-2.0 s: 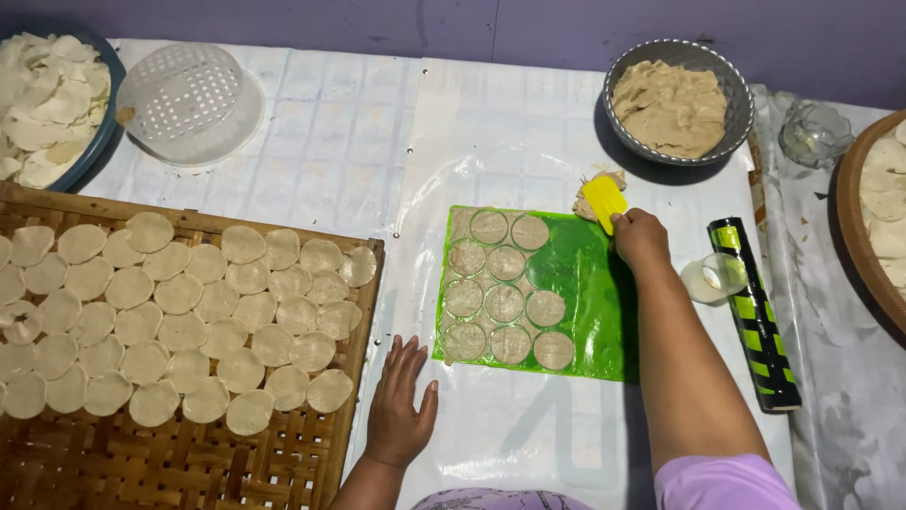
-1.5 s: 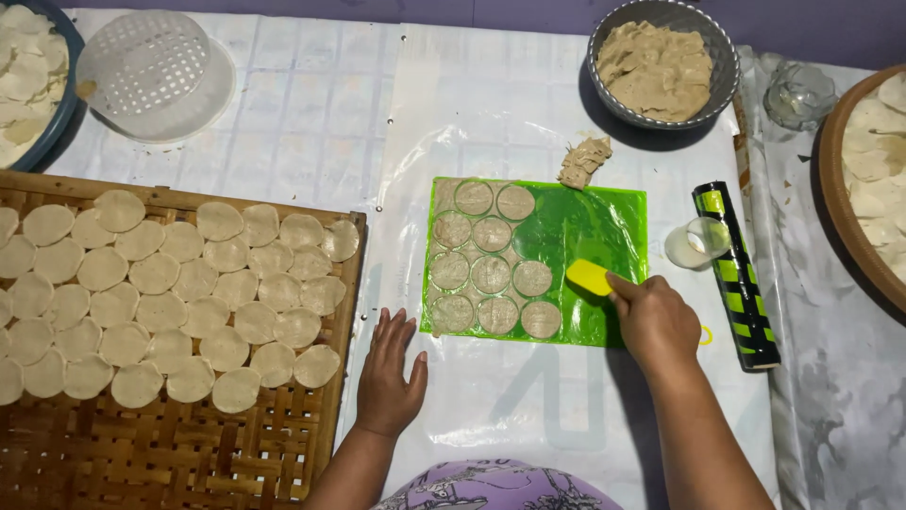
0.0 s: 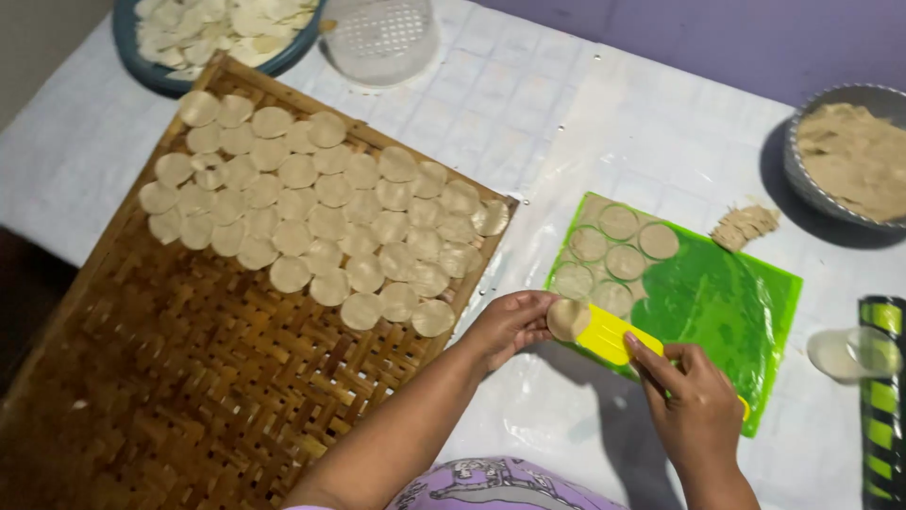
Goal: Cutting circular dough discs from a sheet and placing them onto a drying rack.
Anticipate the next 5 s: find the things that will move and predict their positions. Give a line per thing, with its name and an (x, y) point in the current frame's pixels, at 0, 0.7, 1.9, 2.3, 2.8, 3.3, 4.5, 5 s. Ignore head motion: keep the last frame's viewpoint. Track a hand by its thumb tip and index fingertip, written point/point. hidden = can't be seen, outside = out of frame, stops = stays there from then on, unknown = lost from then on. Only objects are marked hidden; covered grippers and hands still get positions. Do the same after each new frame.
yellow spatula: (617, 340) (595, 324) (601, 307) (700, 326) (686, 408) (677, 409) (600, 341) (607, 338)
round dough disc: (568, 319) (271, 152) (211, 69) stops
round dough disc: (639, 365) (639, 365) (639, 365) (639, 365) (639, 365) (639, 365) (312, 184) (271, 83)
left hand: (542, 302)/(557, 302) (268, 158)/(277, 145) (202, 70)/(186, 35) (334, 149)/(321, 108) (500, 360)/(521, 338) (511, 384)/(530, 363) (310, 189)/(309, 173) (252, 78)/(261, 66)
right hand: (638, 367)/(630, 342) (624, 355)/(610, 329) (621, 334)/(617, 312) (712, 359)/(719, 341) (700, 433)/(707, 418) (692, 437)/(697, 419) (624, 377)/(620, 350) unknown

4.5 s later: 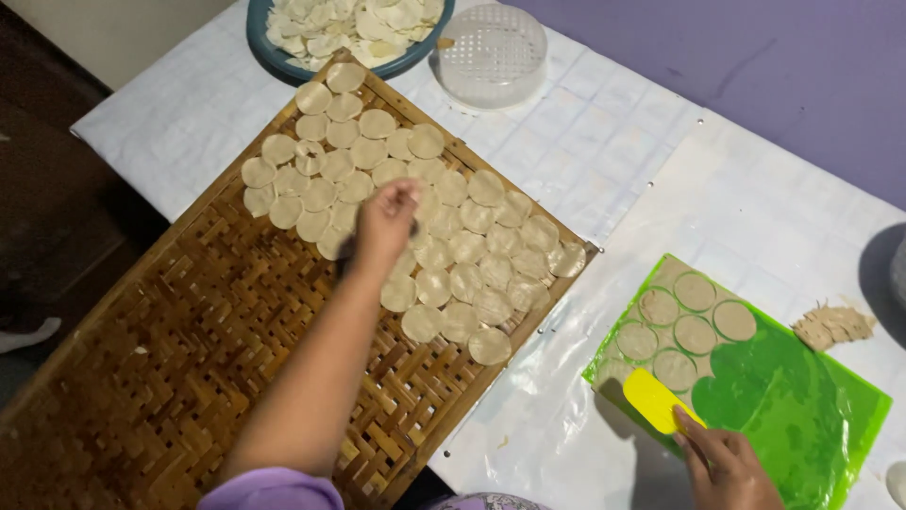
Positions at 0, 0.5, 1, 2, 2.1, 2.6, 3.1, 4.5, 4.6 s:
yellow spatula: (661, 404) (664, 401) (667, 399) (752, 358) (752, 351) (695, 334) (615, 350) (709, 383) (705, 379)
round dough disc: (412, 194) (381, 90) (374, 90) (359, 100) stops
round dough disc: (733, 320) (733, 320) (733, 320) (733, 320) (733, 320) (665, 311) (545, 289) (442, 161) (442, 161)
left hand: (416, 200)/(417, 184) (368, 84)/(379, 75) (355, 68)/(343, 77) (523, 330)/(527, 296) (531, 336)/(536, 302) (581, 309)/(608, 334) (547, 288)/(547, 290) (581, 380)/(600, 361) (574, 389)/(593, 374)

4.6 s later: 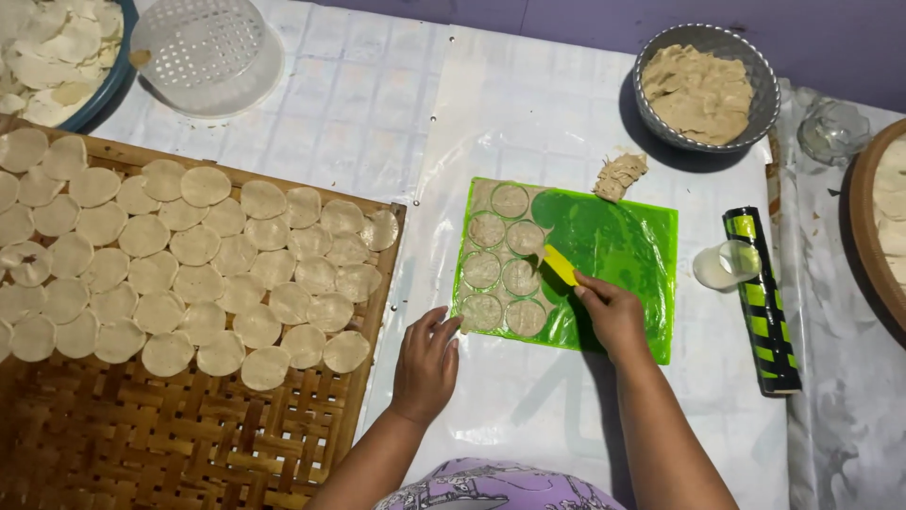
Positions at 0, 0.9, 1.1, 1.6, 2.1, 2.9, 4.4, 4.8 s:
yellow spatula: (561, 266) (584, 240) (566, 217) (577, 200) (605, 179) (581, 263) (476, 351) (476, 357)
round dough disc: (525, 238) (525, 238) (525, 238) (525, 238) (525, 238) (525, 238) (431, 357) (343, 393)
small dough scrap: (539, 258) (559, 234) (544, 216) (561, 199) (599, 161) hidden hidden hidden
left hand: (455, 341)/(463, 319) (459, 340)/(461, 316) (459, 339)/(462, 316) (460, 339)/(458, 315) (459, 342)/(458, 317) (456, 339)/(458, 315) (420, 355)/(422, 346) (341, 401)/(337, 383)
right hand: (578, 292)/(576, 277) (599, 259)/(593, 253) (580, 231)/(574, 226) (594, 220)/(593, 211) (619, 199)/(611, 197) (602, 288)/(588, 270) (514, 373)/(493, 356) (513, 376)/(494, 360)

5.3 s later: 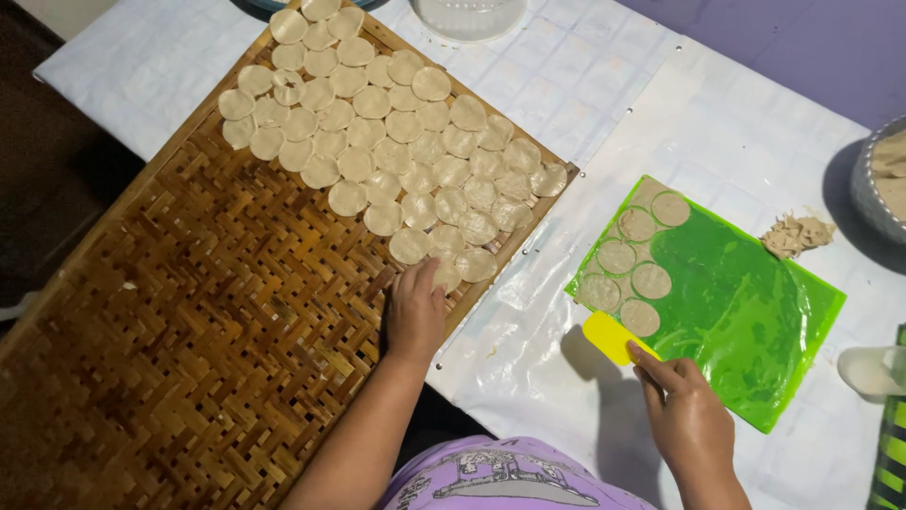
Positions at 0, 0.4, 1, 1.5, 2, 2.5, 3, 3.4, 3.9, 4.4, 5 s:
yellow spatula: (614, 340) (701, 338) (679, 318) (673, 312) (564, 348) (540, 329) (543, 330) (554, 331) (711, 266) (703, 246) (638, 254)
round dough disc: (651, 280) (651, 280) (651, 280) (650, 294) (518, 325) (402, 285) (379, 252) stops
round dough disc: (670, 208) (670, 208) (670, 208) (670, 208) (670, 208) (670, 208) (670, 208) (670, 208) (670, 208) (670, 208) (606, 239)
left hand: (441, 290)/(436, 261) (493, 320)/(485, 288) (533, 355)/(533, 325) (515, 328)/(523, 309) (509, 316)/(513, 308) (396, 284)/(401, 276) (371, 260)/(375, 237) (361, 264)/(348, 221) (433, 289)/(424, 251) (494, 331)/(496, 292) (509, 272)/(542, 279)
right hand: (642, 377)/(634, 357) (719, 375)/(711, 351) (707, 346)/(681, 328) (692, 350)/(684, 326) (598, 380)/(581, 356) (568, 359)/(557, 340) (570, 363)/(560, 343) (582, 371)/(572, 343) (726, 294)/(719, 279) (723, 265)/(716, 260) (657, 288)/(658, 268)

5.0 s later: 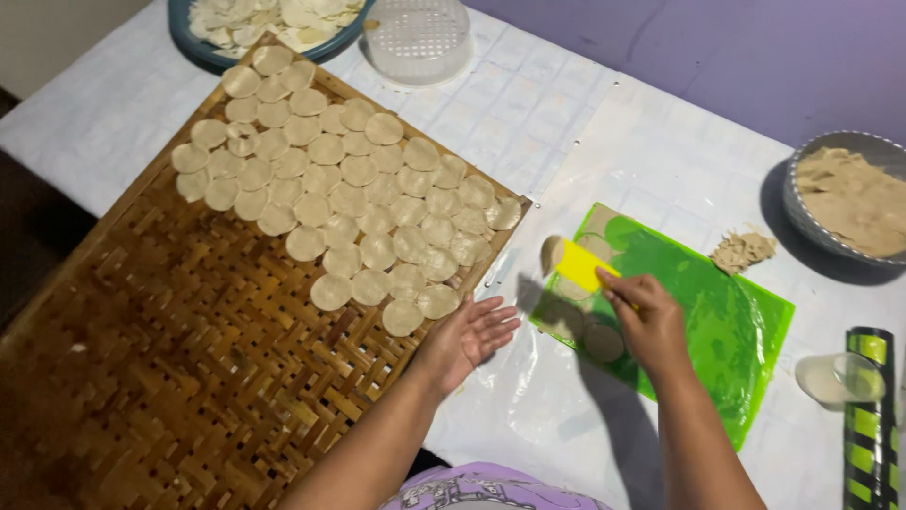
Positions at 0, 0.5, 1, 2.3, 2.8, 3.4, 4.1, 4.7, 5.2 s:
yellow spatula: (583, 266) (497, 323) (501, 327) (643, 371) (632, 353) (576, 388) (547, 371) (545, 365) (542, 363)
round dough disc: (553, 255) (423, 307) (315, 268) stops
round dough disc: (603, 341) (603, 341) (603, 341) (603, 341) (598, 342) (534, 390) (405, 360) (303, 268) (287, 259)
left hand: (465, 294)/(499, 299) (415, 311)/(418, 310) (306, 279)/(302, 264) (506, 372)/(509, 334) (514, 387)/(513, 357) (534, 369)/(547, 361) (400, 355)/(403, 347) (283, 264)/(292, 255) (263, 263)/(264, 236)
right hand: (604, 297)/(602, 278) (528, 346)/(515, 332) (530, 351)/(520, 336) (670, 398)/(657, 388) (659, 380)/(649, 368) (615, 408)/(593, 393) (582, 395)/(565, 376) stops

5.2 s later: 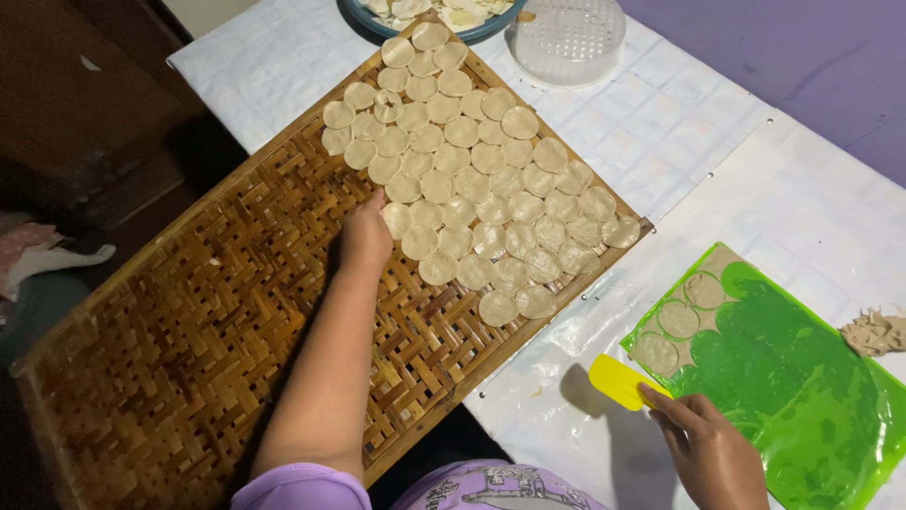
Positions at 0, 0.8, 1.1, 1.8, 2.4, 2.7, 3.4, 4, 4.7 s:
yellow spatula: (623, 384) (726, 339) (740, 321) (749, 263) (864, 386) (778, 359) (729, 311) (651, 333) (619, 347)
round dough disc: (704, 290) (704, 290) (704, 290) (704, 290) (704, 290) (704, 290) (704, 290) (615, 313) (407, 247)
small dough scrap: (721, 259) (721, 259) (721, 259) (746, 239) hidden hidden hidden hidden hidden
left hand: (376, 218)/(381, 193) (581, 366)/(596, 356) (576, 366)/(592, 351) (580, 364)/(593, 350) (578, 365)/(594, 352) (580, 363)/(596, 352) (579, 360)/(593, 350) (574, 308)/(593, 315) (401, 240)/(406, 235)
right hand: (659, 425)/(646, 398) (742, 372)/(727, 352) (750, 354)/(754, 338) (755, 288)/(758, 276) (876, 408)/(857, 410) (797, 394)/(799, 379) (742, 333)/(743, 321) (680, 370)/(668, 338) (648, 381)/(641, 360)

